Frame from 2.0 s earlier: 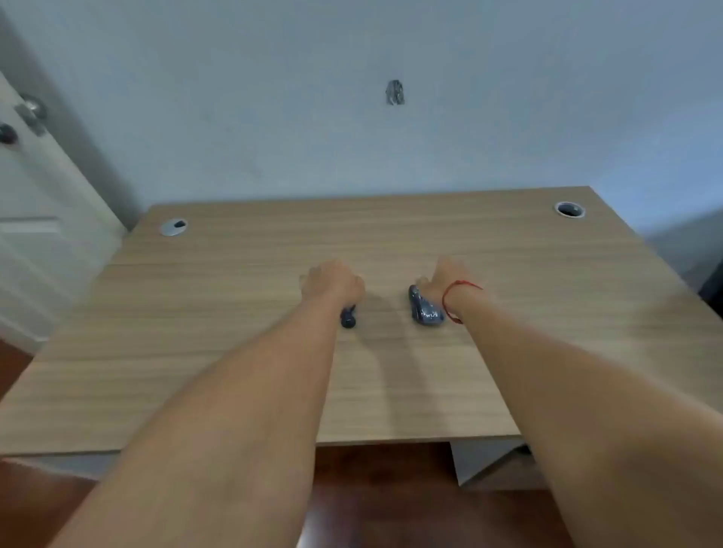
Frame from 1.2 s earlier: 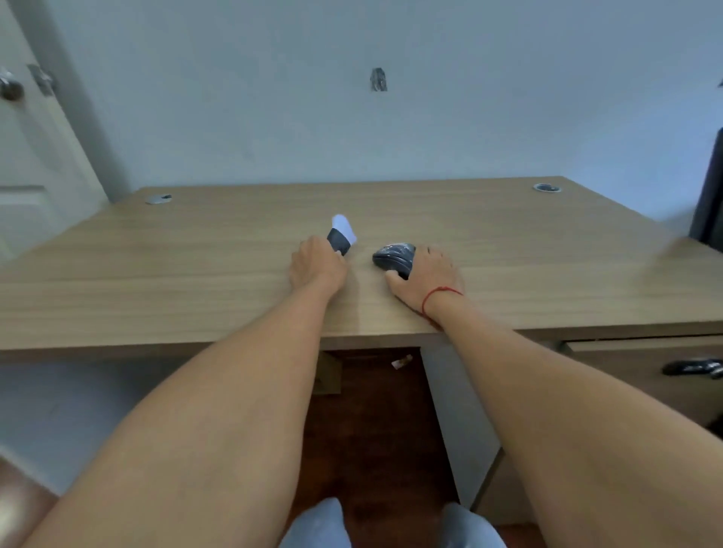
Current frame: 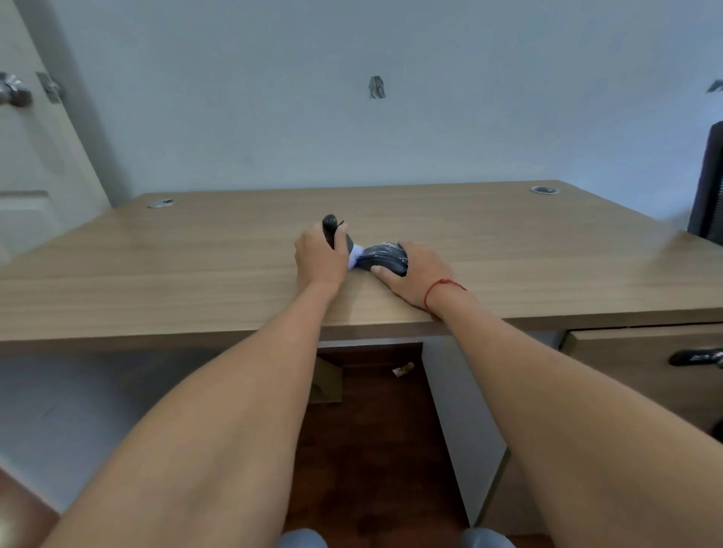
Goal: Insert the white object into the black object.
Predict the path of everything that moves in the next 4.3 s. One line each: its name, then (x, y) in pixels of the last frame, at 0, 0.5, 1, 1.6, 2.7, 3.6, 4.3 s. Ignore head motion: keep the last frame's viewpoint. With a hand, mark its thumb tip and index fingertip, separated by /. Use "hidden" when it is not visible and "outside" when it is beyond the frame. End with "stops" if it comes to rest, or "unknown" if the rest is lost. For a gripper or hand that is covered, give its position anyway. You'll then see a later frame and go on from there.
black-handled brush with white bristles: (343, 241) (348, 236) (372, 227) (364, 231) (370, 224) (381, 234) (382, 236)
black computer mouse: (384, 259) (391, 252) (395, 250) (394, 250) (396, 252) stops
left hand: (339, 221)/(333, 238) (343, 218)/(337, 234) (368, 209)/(361, 227) (358, 217)/(351, 225) (362, 210)/(357, 223) (371, 212)/(367, 231) (377, 216)/(368, 234)
right hand: (372, 268)/(391, 259) (375, 260)/(393, 257) (386, 258)/(400, 257) (382, 255)/(400, 252) (389, 256)/(403, 257) (407, 238)/(406, 254) (409, 237)/(408, 253)

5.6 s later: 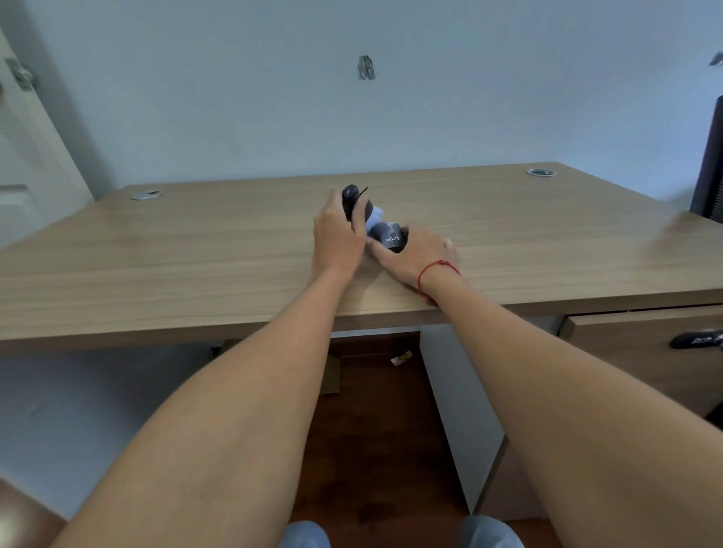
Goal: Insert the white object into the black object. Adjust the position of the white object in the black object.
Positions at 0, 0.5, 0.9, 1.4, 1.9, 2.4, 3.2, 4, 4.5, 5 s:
black-handled brush with white bristles: (364, 208) (367, 210) (365, 211) (345, 217) (346, 220) (364, 217) (361, 222) (368, 211) (355, 212) (370, 207)
left hand: (358, 196)/(351, 206) (361, 199)/(354, 210) (359, 199)/(351, 207) (342, 203)/(333, 211) (340, 209)/(332, 216) (362, 200)/(352, 216) (364, 202)/(353, 223) (368, 191)/(353, 217) (366, 200)/(355, 214) (365, 186)/(358, 210)
right hand: (369, 234)/(393, 248) (366, 250)/(395, 236) (376, 248)/(398, 231) (380, 246)/(399, 217) (389, 250)/(397, 212) (360, 252)/(392, 243) (359, 257)/(394, 239) (360, 260)/(384, 237) (364, 253)/(385, 235) (367, 256)/(382, 241)

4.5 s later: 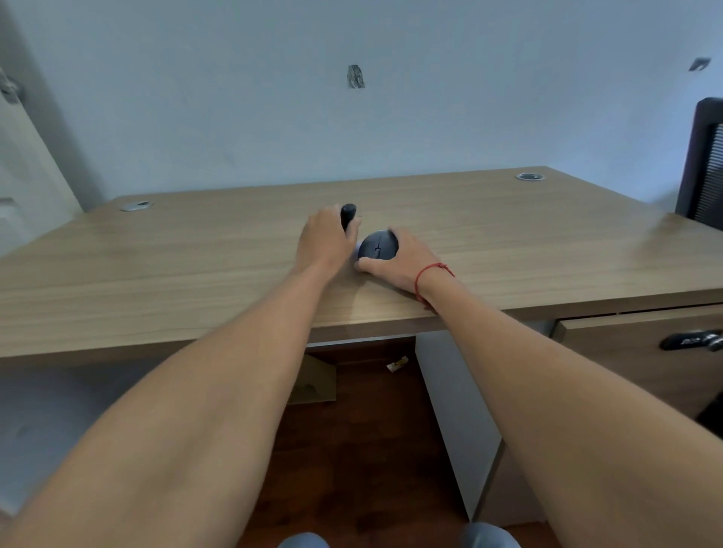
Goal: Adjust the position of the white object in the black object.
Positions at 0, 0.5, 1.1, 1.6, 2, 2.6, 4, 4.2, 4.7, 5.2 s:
black-handled brush with white bristles: (347, 220) (361, 215) (340, 227) (344, 232) (346, 235) (345, 223) (336, 217) (348, 217) (328, 225) (342, 224)
left hand: (357, 209)/(346, 222) (355, 194)/(349, 218) (348, 209)/(339, 230) (348, 216)/(337, 237) (340, 211)/(337, 235) (345, 201)/(340, 225) (343, 201)/(334, 225) (354, 197)/(346, 221) (335, 210)/(323, 230) (343, 209)/(336, 232)
right hand: (356, 261)/(378, 243) (359, 264)/(375, 249) (380, 231)/(377, 245) (388, 231)/(385, 241) (388, 233)/(379, 250) (360, 257)/(386, 243) (362, 255)/(384, 232) (361, 257)/(390, 229) (361, 256)/(391, 230) (358, 252)/(385, 232)

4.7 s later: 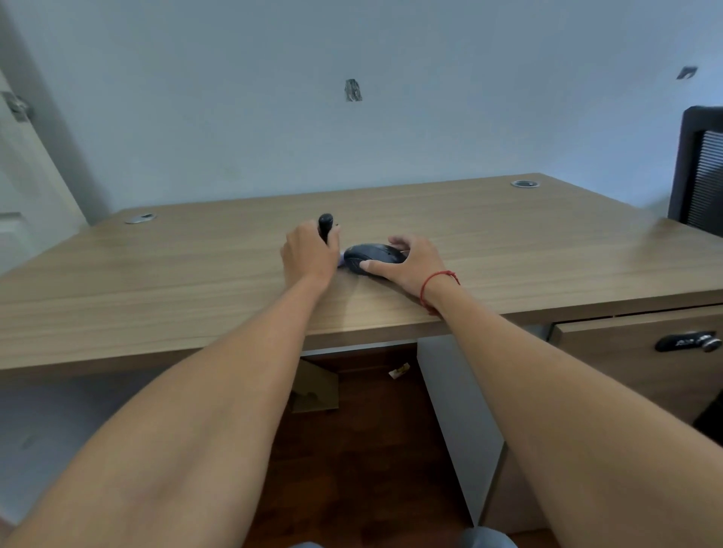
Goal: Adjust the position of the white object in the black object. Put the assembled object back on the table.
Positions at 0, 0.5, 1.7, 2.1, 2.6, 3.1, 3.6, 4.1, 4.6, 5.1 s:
black-handled brush with white bristles: (328, 235) (341, 234) (346, 244) (346, 233) (344, 225) (384, 231) (342, 235) (341, 240) (362, 233) (366, 225)
left hand: (334, 220)/(323, 240) (342, 219)/(336, 242) (341, 222)/(340, 244) (346, 216)/(340, 235) (347, 208)/(338, 229) (388, 210)/(371, 232) (340, 215)/(333, 239) (338, 219)/(334, 240) (367, 217)/(359, 233) (375, 208)/(366, 218)
right hand: (360, 264)/(389, 239) (358, 260)/(384, 241) (372, 246)/(392, 246) (360, 268)/(387, 245) (365, 271)/(404, 232) (363, 270)/(407, 227) (361, 269)/(386, 244) (408, 266)/(407, 229) (369, 272)/(402, 234) (365, 268)/(402, 231)

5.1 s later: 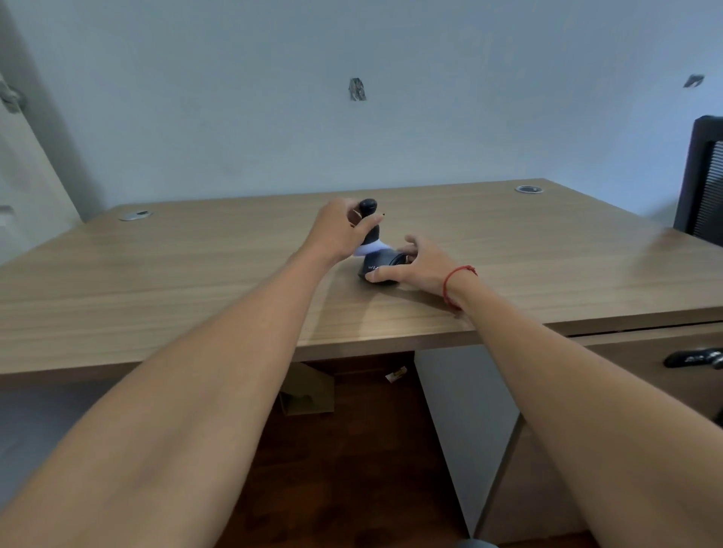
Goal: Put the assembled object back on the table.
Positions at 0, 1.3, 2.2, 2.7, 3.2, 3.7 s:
black-handled brush with white bristles: (369, 229) (391, 231) (344, 238) (349, 239) (332, 253) (337, 259)
left hand: (379, 213)/(369, 222) (404, 212)/(396, 225) (351, 224)/(344, 251) (344, 217)/(343, 244) (343, 253)/(342, 249) (351, 268)/(337, 263)
right hand: (368, 275)/(406, 236) (371, 281)/(398, 240) (369, 280)/(389, 244) (373, 280)/(393, 246) (387, 244)/(397, 237) (370, 255)/(389, 238)

